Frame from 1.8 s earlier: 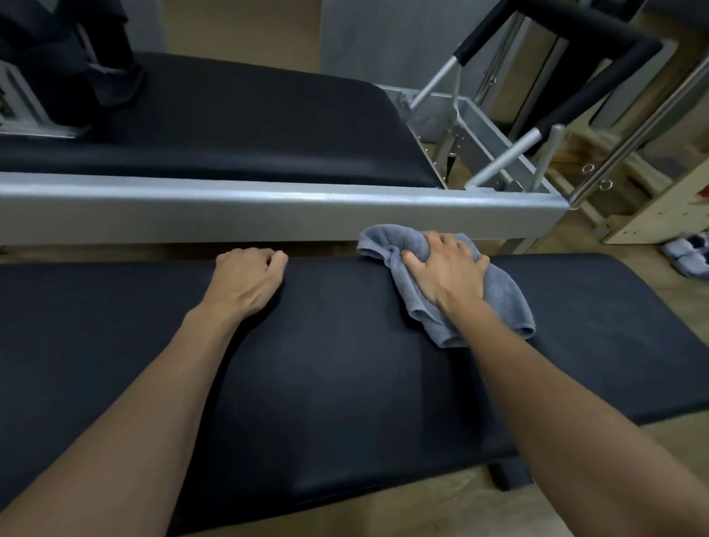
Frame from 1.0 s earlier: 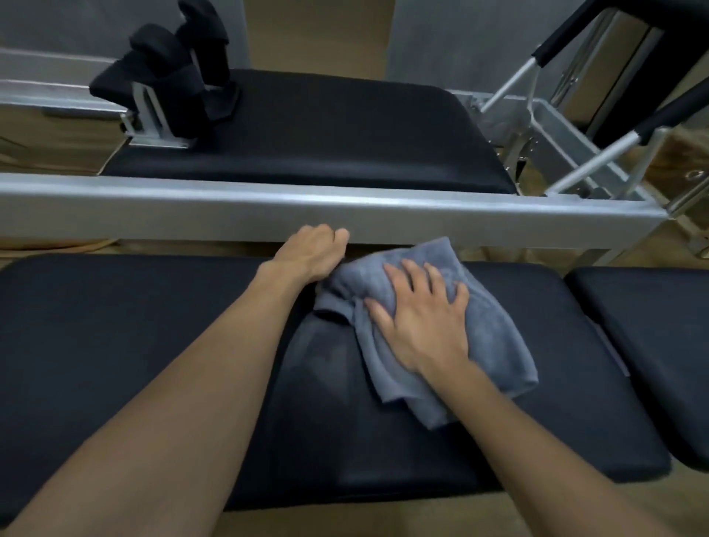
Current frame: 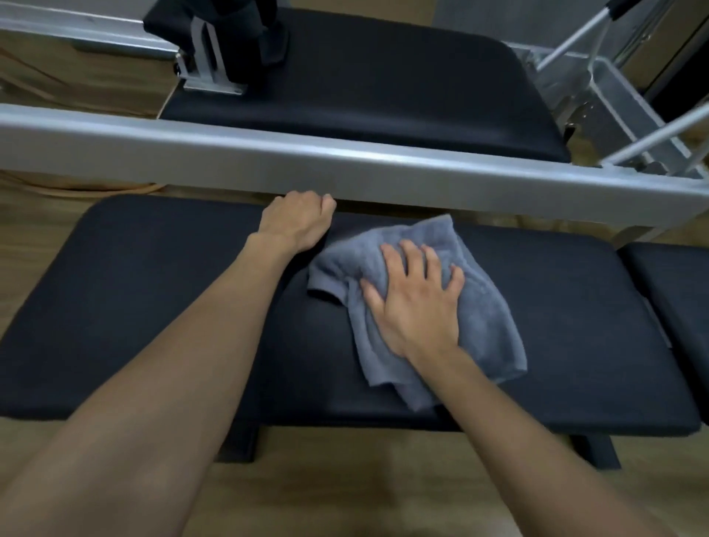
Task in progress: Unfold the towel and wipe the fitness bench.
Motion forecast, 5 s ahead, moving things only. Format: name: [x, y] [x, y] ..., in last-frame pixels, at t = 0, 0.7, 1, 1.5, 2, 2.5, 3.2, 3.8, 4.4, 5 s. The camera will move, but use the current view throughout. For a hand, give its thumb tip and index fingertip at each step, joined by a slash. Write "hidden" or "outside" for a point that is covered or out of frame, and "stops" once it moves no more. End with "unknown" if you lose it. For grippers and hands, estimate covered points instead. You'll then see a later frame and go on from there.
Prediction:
gray towel: [419, 308] [342, 363] [309, 306] [278, 262] [204, 356] [200, 213] [122, 309] [159, 267] [154, 263] [348, 258]
left hand: [325, 193]/[315, 212] [252, 197]/[257, 211] [217, 184]/[216, 206] [121, 198]/[139, 195] [85, 199]/[121, 204] [55, 196]/[78, 212] [59, 227]/[51, 219] [101, 216]/[95, 201] [108, 213]/[103, 195] [329, 218]/[313, 187]
right hand: [367, 282]/[388, 252] [281, 349]/[307, 301] [245, 293]/[271, 254] [212, 257]/[242, 221] [123, 358]/[160, 306] [126, 195]/[159, 177] [92, 344]/[33, 284] [105, 225]/[121, 191] [117, 216]/[126, 199] [342, 219]/[335, 199]

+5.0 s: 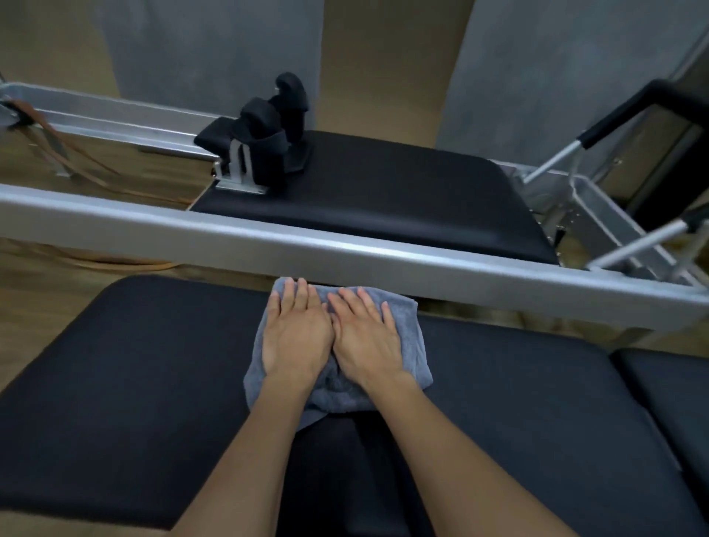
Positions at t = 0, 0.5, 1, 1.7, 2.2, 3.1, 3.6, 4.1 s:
gray towel: [336, 348] [591, 409] [606, 486] [207, 369] [122, 377] [552, 406] [619, 424] [678, 413]
left hand: [321, 308]/[309, 279] [587, 367]/[556, 328] [577, 424]/[549, 379] [163, 331]/[157, 302] [54, 352]/[45, 326] [540, 364]/[508, 327] [610, 375]/[562, 339] [649, 358]/[639, 337]
right hand: [332, 310]/[328, 290] [596, 375]/[576, 349] [608, 463]/[584, 413] [166, 345]/[185, 313] [67, 364]/[74, 331] [553, 384]/[535, 352] [614, 380]/[627, 359] [685, 360]/[681, 359]

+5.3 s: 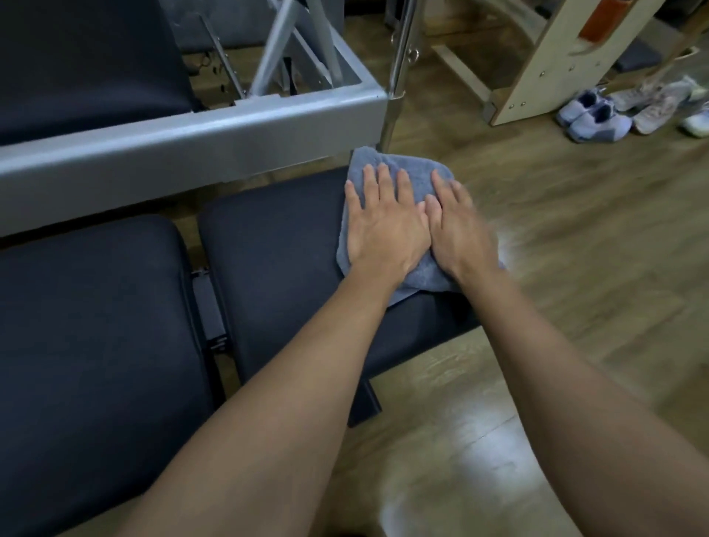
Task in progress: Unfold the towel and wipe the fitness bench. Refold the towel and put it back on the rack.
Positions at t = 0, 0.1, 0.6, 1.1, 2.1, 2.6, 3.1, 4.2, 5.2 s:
gray towel: [412, 224] [423, 244] [270, 349] [260, 244] [420, 279] [268, 298] [267, 255] [274, 251] hidden
left hand: [418, 203]/[394, 171] [423, 221]/[398, 186] [239, 321]/[220, 273] [221, 207]/[193, 188] [425, 245]/[391, 206] [222, 267]/[197, 230] [235, 222]/[201, 190] [221, 188]/[205, 212] unknown
right hand: [431, 197]/[437, 173] [436, 216]/[445, 188] [252, 323]/[279, 269] [233, 199]/[240, 170] [432, 247]/[446, 221] [241, 263]/[266, 219] [270, 204]/[280, 178] [298, 191]/[316, 195] unknown

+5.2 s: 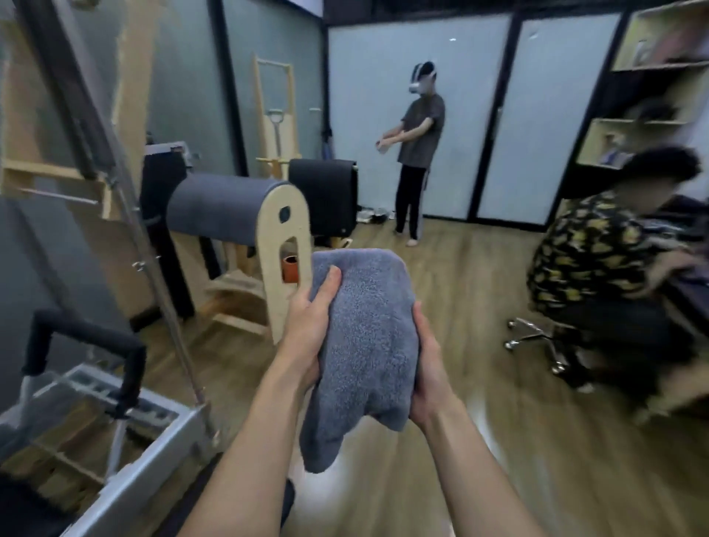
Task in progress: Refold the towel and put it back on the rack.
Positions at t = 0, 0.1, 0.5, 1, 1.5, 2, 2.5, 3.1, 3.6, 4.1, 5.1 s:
gray towel: [361, 343] [487, 330] outside hidden hidden hidden hidden hidden hidden hidden hidden
left hand: [341, 271]/[355, 281] [465, 241]/[482, 254] outside unknown
right hand: [403, 300]/[358, 314] [549, 279]/[482, 295] unknown

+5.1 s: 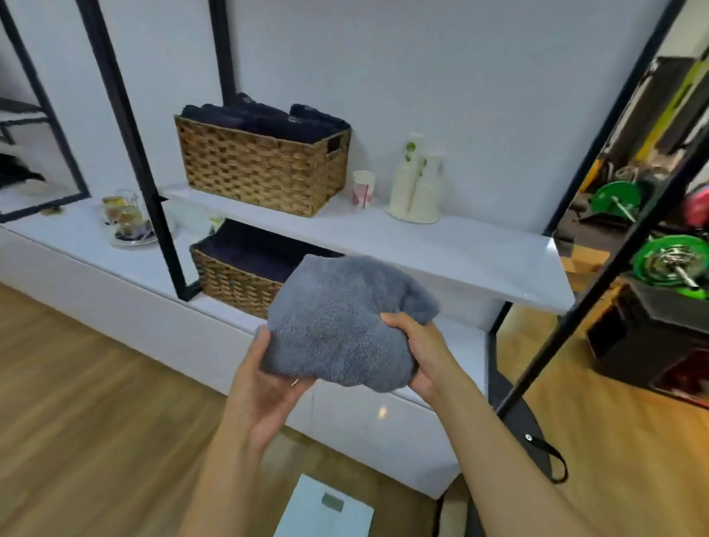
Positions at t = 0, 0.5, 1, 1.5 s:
gray towel: [346, 321] [418, 348] [431, 318] [426, 321]
left hand: [274, 330]/[296, 323] [400, 337]/[403, 344] [408, 308]/[408, 298] [417, 312]/[413, 302]
right hand: [374, 319]/[379, 305] [434, 346]/[429, 347] [448, 310]/[459, 308] [436, 319]/[442, 315]

